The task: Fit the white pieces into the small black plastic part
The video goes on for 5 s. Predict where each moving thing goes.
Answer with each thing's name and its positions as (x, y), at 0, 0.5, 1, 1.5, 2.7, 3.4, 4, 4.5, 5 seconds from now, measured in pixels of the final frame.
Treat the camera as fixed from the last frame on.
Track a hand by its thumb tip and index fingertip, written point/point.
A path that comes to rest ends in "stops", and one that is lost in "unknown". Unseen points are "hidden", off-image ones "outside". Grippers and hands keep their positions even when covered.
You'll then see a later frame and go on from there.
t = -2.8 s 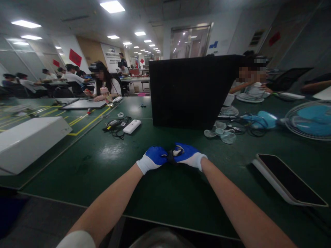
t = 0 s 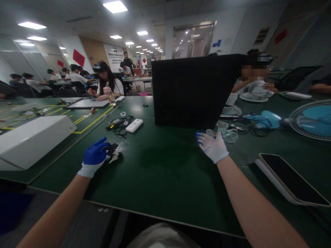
small black plastic housing: (112, 150) (126, 152) (126, 148) (174, 150) (177, 143) (162, 142) (164, 145) (164, 146) (169, 149)
white plastic gear shaft: (114, 156) hidden hidden hidden (175, 154) stops
small round white gear: hidden hidden hidden hidden hidden (184, 156) (188, 153) (184, 146) hidden
left hand: (106, 150)/(109, 145) (130, 157)/(131, 144) (130, 151)/(125, 135) (177, 154)/(176, 137) unknown
right hand: (219, 131)/(200, 132) (218, 131)/(199, 131) (217, 131)/(200, 132) (215, 131)/(198, 134) (175, 149)/(177, 135) (185, 155)/(189, 153) (186, 157)/(187, 157) (186, 146)/(185, 145) (175, 150)/(174, 154)

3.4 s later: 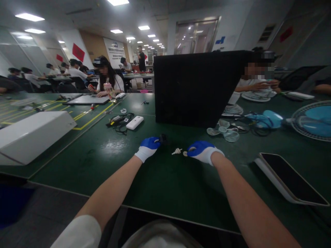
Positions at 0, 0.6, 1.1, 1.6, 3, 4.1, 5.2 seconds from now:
small black plastic housing: (163, 140) (165, 143) (165, 143) (170, 147) (163, 136) (172, 148) (170, 145)
white plastic gear shaft: (177, 152) (177, 152) (177, 152) (177, 152) (177, 152) (176, 143) (173, 140)
small round white gear: (185, 154) (188, 151) (185, 144) hidden (163, 136) (172, 148) hidden
left hand: (159, 142)/(160, 142) (159, 144)/(162, 143) (159, 144)/(162, 143) (165, 148)/(169, 148) (158, 139)/(159, 138) (165, 148)/(168, 148) (166, 146)/(167, 148)
right hand: (186, 153)/(189, 151) (187, 155)/(188, 155) (186, 144)/(186, 143) (175, 148)/(175, 152) (192, 143)/(191, 139) (180, 141)/(178, 140) (196, 135)/(193, 141)

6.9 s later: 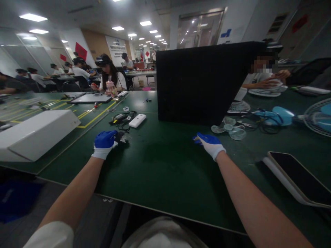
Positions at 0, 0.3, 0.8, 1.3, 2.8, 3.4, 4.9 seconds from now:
small black plastic housing: (120, 137) (123, 141) (135, 144) (134, 142) (179, 140) (166, 136) (174, 144)
white plastic gear shaft: (124, 139) (128, 145) hidden hidden (175, 155) (175, 155) hidden
left hand: (117, 140)/(117, 133) (118, 134)/(118, 127) (136, 141)/(134, 132) (137, 138)/(134, 129) unknown
right hand: (198, 134)/(195, 140) (197, 135)/(195, 140) (197, 134)/(195, 140) (198, 135)/(196, 140) (178, 145)/(181, 128) (187, 140)/(184, 142) (179, 143)/(176, 143)

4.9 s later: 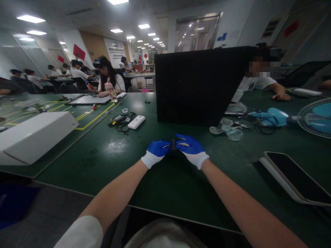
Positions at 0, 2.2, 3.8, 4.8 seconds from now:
small black plastic housing: (173, 145) (166, 136) (173, 144) (173, 144)
white plastic gear shaft: hidden (203, 140) (176, 138) (176, 139)
left hand: (168, 147)/(172, 146) (163, 139)/(165, 138) (169, 146)/(170, 145) (168, 145)/(170, 145)
right hand: (178, 144)/(175, 144) (201, 140)/(204, 142) unknown

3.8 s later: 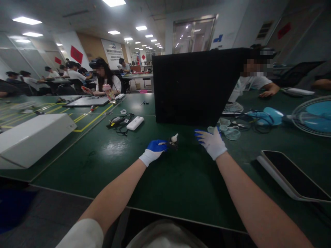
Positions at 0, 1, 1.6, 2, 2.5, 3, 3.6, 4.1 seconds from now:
small black plastic housing: (172, 145) (172, 144) (152, 139) (112, 141) (111, 146) (117, 143) (130, 142) (191, 148)
white plastic gear shaft: (174, 138) (174, 139) (155, 135) (113, 137) (114, 147) hidden hidden (224, 170)
left hand: (167, 146)/(169, 145) (167, 146)/(168, 145) (150, 143)/(150, 140) (109, 143)/(110, 140) (105, 144)/(109, 140) (123, 143)/(117, 134) (136, 141)/(132, 138) (198, 151)/(191, 143)

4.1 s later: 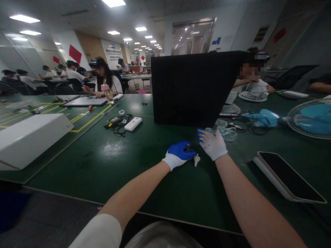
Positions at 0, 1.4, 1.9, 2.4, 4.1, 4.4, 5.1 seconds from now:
small black plastic housing: (189, 149) (175, 145) (169, 144) (172, 146) (175, 149) (175, 149) (172, 146)
white plastic gear shaft: (197, 160) (197, 160) (197, 160) (197, 160) (197, 160) (192, 156) (181, 148)
small round white gear: hidden hidden (199, 160) (196, 153) (175, 148) (174, 148) hidden
left hand: (195, 152)/(189, 144) (169, 142)/(172, 138) (164, 145)/(164, 146) (164, 148)/(167, 148) (169, 150)/(171, 151) (169, 150)/(171, 151) (166, 146)/(168, 148)
right hand: (219, 128)/(202, 130) (177, 152)/(174, 135) (197, 155)/(200, 154) (194, 159)/(196, 157) (203, 143)/(211, 147) unknown

